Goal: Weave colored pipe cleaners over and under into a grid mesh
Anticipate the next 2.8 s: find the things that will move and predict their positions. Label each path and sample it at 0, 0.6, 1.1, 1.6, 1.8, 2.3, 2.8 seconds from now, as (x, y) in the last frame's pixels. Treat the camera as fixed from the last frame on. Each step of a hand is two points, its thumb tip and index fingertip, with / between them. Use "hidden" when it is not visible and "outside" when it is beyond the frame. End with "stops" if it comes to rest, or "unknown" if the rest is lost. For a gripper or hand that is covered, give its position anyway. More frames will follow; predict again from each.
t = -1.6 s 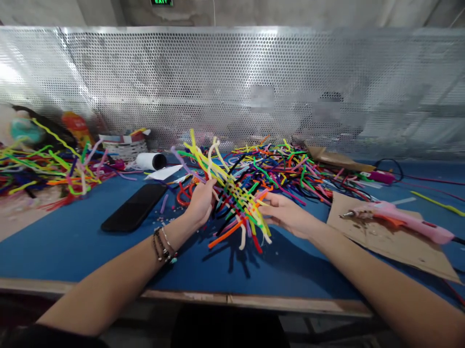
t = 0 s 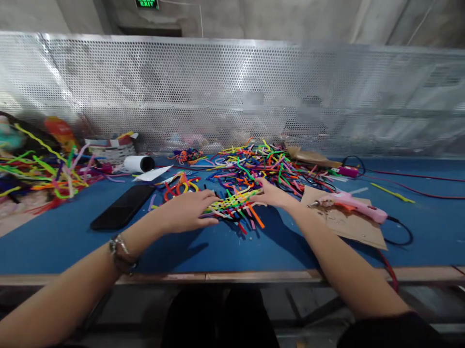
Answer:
left hand: (216, 220)/(219, 204) (212, 217)/(218, 219) (223, 214)/(207, 220) (224, 211)/(226, 204) (230, 213)/(231, 202) (232, 217)/(235, 197) (226, 218)/(234, 204)
right hand: (249, 200)/(248, 184) (235, 210)/(229, 206) (237, 215)/(229, 210) (247, 212)/(241, 209) (238, 211)/(228, 204) (238, 226)/(227, 206) (235, 224)/(231, 209)

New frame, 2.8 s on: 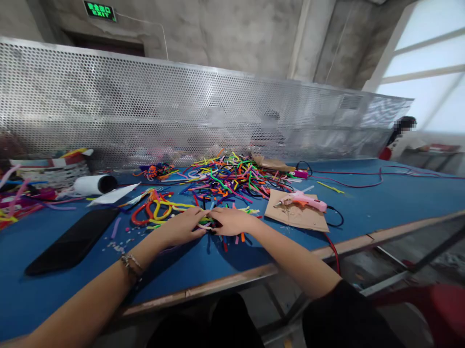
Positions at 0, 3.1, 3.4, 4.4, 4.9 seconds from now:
woven multicolored pipe cleaner mesh: (211, 220) (218, 205) stops
pink hot glue gun: (304, 201) (304, 201) (303, 197) (307, 168) (305, 195)
left hand: (202, 228)/(209, 214) (194, 210)/(200, 210) (190, 210)/(194, 208) stops
right hand: (211, 233)/(206, 219) (321, 201)/(318, 201) (309, 200)/(315, 206) (320, 173)/(318, 167) (316, 199)/(315, 197)

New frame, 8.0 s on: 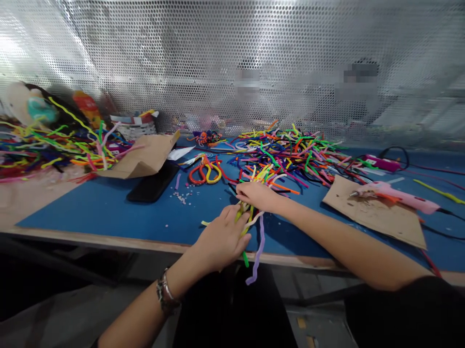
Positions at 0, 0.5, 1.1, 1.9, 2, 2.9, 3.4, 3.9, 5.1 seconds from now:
woven multicolored pipe cleaner mesh: (252, 193) (258, 193) (263, 190) (262, 192) (262, 191) (262, 192) (263, 192) (265, 190) (261, 214)
left hand: (249, 234)/(249, 217) (264, 235)/(255, 208) (267, 241)/(265, 210) (267, 243)/(266, 211) (267, 242)/(264, 209) (265, 242)/(261, 208) (266, 242)/(264, 209) (265, 242)/(261, 207) (255, 223)/(248, 198)
right hand: (236, 197)/(240, 201) (271, 213)/(266, 210) (272, 210)/(274, 215) (278, 206)/(273, 207) (276, 207)/(273, 209) (277, 206)/(273, 206) (276, 204)/(275, 209) (280, 210)/(283, 217) (265, 203)/(263, 212)

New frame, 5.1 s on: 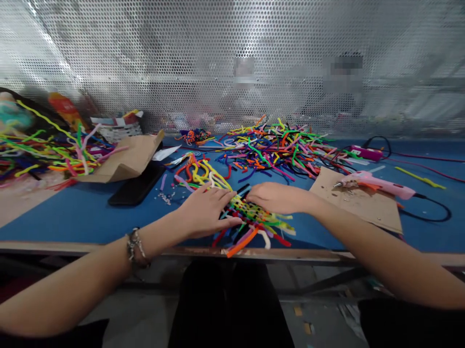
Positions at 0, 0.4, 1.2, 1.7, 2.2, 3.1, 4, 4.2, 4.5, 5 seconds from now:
left hand: (239, 219)/(233, 194) (236, 219)/(242, 198) (237, 220)/(242, 200) (237, 220)/(241, 201) (230, 207)/(226, 199) (226, 215)/(227, 208) (223, 212)/(226, 211) (224, 213)/(225, 212) (224, 215)/(226, 208) (244, 215)/(238, 201)
right hand: (249, 199)/(248, 208) (251, 199)/(248, 201) (249, 200)/(250, 206) (254, 204)/(253, 210) (246, 201)/(240, 203) (246, 204)/(243, 207) (249, 213)/(246, 212) (251, 214)/(245, 212) (251, 211)/(247, 213) (249, 204)/(245, 204)

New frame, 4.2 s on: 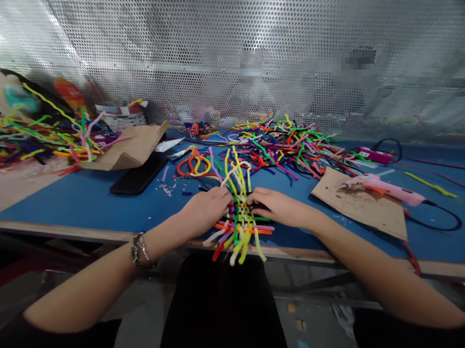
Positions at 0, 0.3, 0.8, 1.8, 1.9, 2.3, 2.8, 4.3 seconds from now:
left hand: (225, 208)/(227, 206) (225, 210)/(228, 204) (245, 211)/(240, 196) (247, 215)/(236, 198) (247, 215)/(237, 200) (245, 215)/(239, 201) (245, 214)/(242, 203) (235, 215)/(233, 202)
right hand: (252, 211)/(247, 208) (253, 208)/(249, 209) (251, 200)/(247, 201) (256, 203)/(245, 198) (255, 203)/(245, 199) (258, 201)/(248, 202) (260, 200)/(249, 204) (255, 205)/(254, 207)

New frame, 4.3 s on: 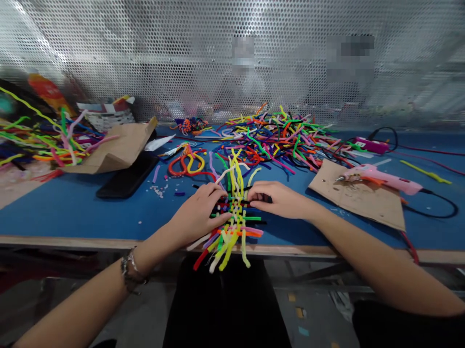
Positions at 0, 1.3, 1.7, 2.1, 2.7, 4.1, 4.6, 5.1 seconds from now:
left hand: (230, 214)/(228, 200) (227, 215)/(220, 188) (226, 213)/(224, 196) (227, 214)/(226, 197) (226, 214)/(224, 194) (239, 209)/(236, 199) (228, 203)/(228, 185) (223, 190)/(224, 177)
right hand: (250, 203)/(249, 205) (245, 200)/(240, 193) (241, 202)/(237, 196) (242, 203)/(237, 199) (243, 203)/(239, 201) (246, 203)/(240, 204) (253, 193)/(245, 192) (252, 197)/(243, 199)

